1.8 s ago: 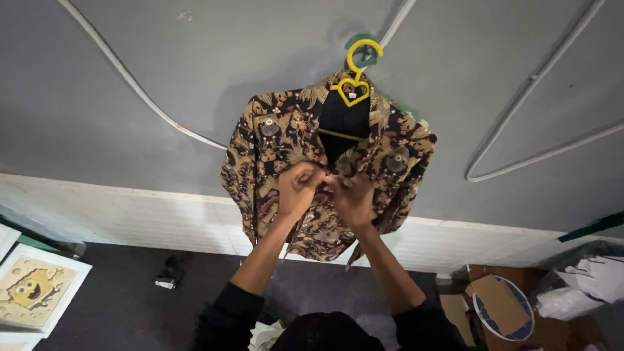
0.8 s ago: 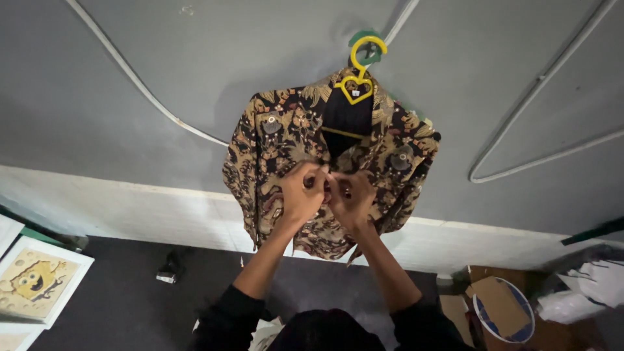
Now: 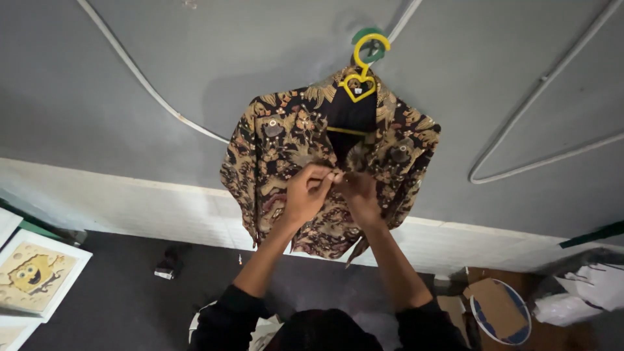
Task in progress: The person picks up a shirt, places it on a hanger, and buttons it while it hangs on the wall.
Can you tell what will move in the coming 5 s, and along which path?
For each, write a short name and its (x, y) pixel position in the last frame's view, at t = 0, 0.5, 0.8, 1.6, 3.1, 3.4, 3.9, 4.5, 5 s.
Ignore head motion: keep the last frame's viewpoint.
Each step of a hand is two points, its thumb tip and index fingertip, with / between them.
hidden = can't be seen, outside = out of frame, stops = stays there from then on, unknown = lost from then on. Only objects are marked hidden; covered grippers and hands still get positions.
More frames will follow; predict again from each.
left hand: (332, 178)/(331, 171) (327, 183)/(322, 169) (322, 186)/(321, 183) (319, 191)/(310, 185) (330, 188)/(324, 194) (325, 186)/(325, 188) (320, 200)/(326, 190) (324, 202)/(327, 197) (325, 200)/(326, 199)
right hand: (334, 177)/(332, 181) (336, 186)/(343, 178) (340, 190)/(346, 186) (335, 175)/(341, 171) (333, 192)/(332, 188) (327, 194)/(340, 182) (333, 194)/(336, 192) (330, 203)/(329, 199) (333, 202)/(331, 199)

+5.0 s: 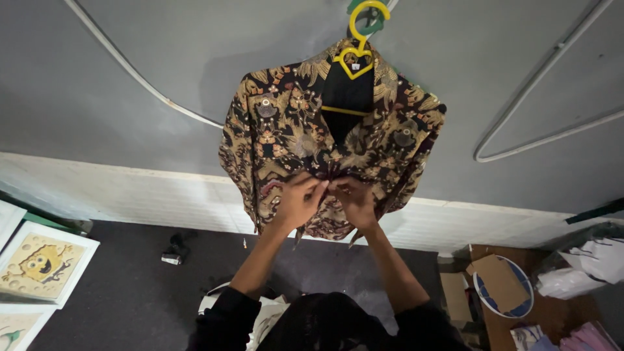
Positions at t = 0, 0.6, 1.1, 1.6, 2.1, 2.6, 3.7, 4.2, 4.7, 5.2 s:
left hand: (325, 187)/(325, 185) (324, 189)/(323, 182) (317, 185)/(318, 179) (312, 182)/(315, 179) (312, 188)/(320, 178) stops

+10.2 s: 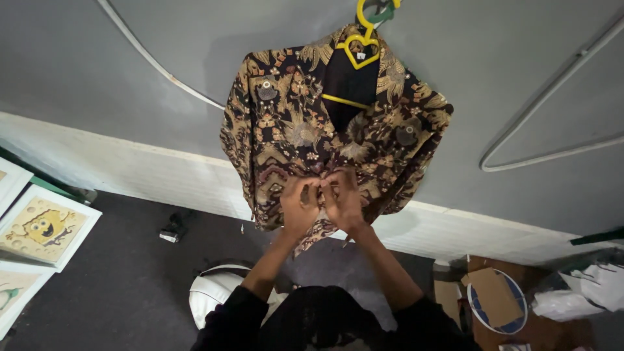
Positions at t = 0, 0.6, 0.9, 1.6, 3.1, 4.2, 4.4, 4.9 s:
left hand: (315, 184)/(316, 181) (318, 185)/(316, 182) (320, 185)/(319, 180) (314, 187)/(317, 183) (312, 181)/(316, 179) (309, 202)/(308, 197) (318, 205)/(314, 205) (317, 213)/(317, 210)
right hand: (323, 183)/(329, 181) (328, 189)/(331, 184) (329, 184)/(333, 182) (329, 190)/(333, 184) (314, 196)/(325, 178) (322, 201)/(331, 194) (328, 205)/(334, 201) (328, 206)/(337, 206)

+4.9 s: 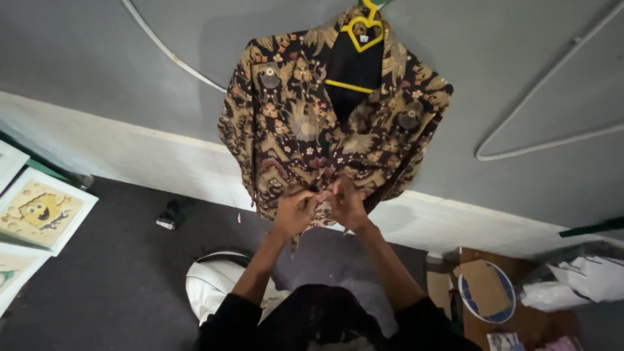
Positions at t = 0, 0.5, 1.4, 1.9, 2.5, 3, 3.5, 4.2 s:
left hand: (316, 197)/(316, 195) (320, 209)/(319, 199) (315, 209)/(313, 205) (314, 208)/(311, 203) (306, 210)/(310, 203) (309, 206)/(308, 200) (308, 207)/(306, 198) (305, 210)/(310, 200)
right hand: (327, 191)/(336, 191) (327, 196)/(338, 195) (317, 204)/(327, 201) (322, 206)/(321, 201) (315, 207)/(319, 203) stops

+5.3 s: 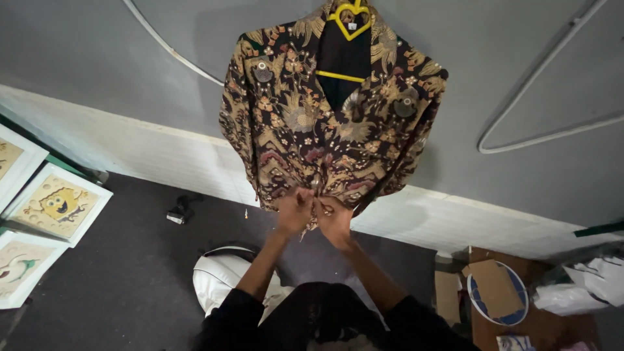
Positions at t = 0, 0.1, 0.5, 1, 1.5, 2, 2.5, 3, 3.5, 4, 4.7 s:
left hand: (314, 192)/(308, 196) (309, 191)/(307, 193) (307, 193)/(305, 195) (314, 194)/(312, 195) (310, 197)/(307, 196) (309, 198)/(309, 197) (314, 205)/(313, 205) (313, 202)/(311, 202) (316, 227)/(313, 215) (313, 230)/(310, 220) (322, 220)/(317, 206)
right hand: (316, 199)/(319, 196) (316, 202)/(318, 197) (315, 200)/(315, 196) (316, 198)/(319, 195) (313, 202)/(316, 201) (319, 202)/(318, 200) (318, 209)/(321, 206) (316, 212)/(319, 206) (318, 215)/(325, 210) (318, 225)/(324, 213) (336, 216)/(345, 202)

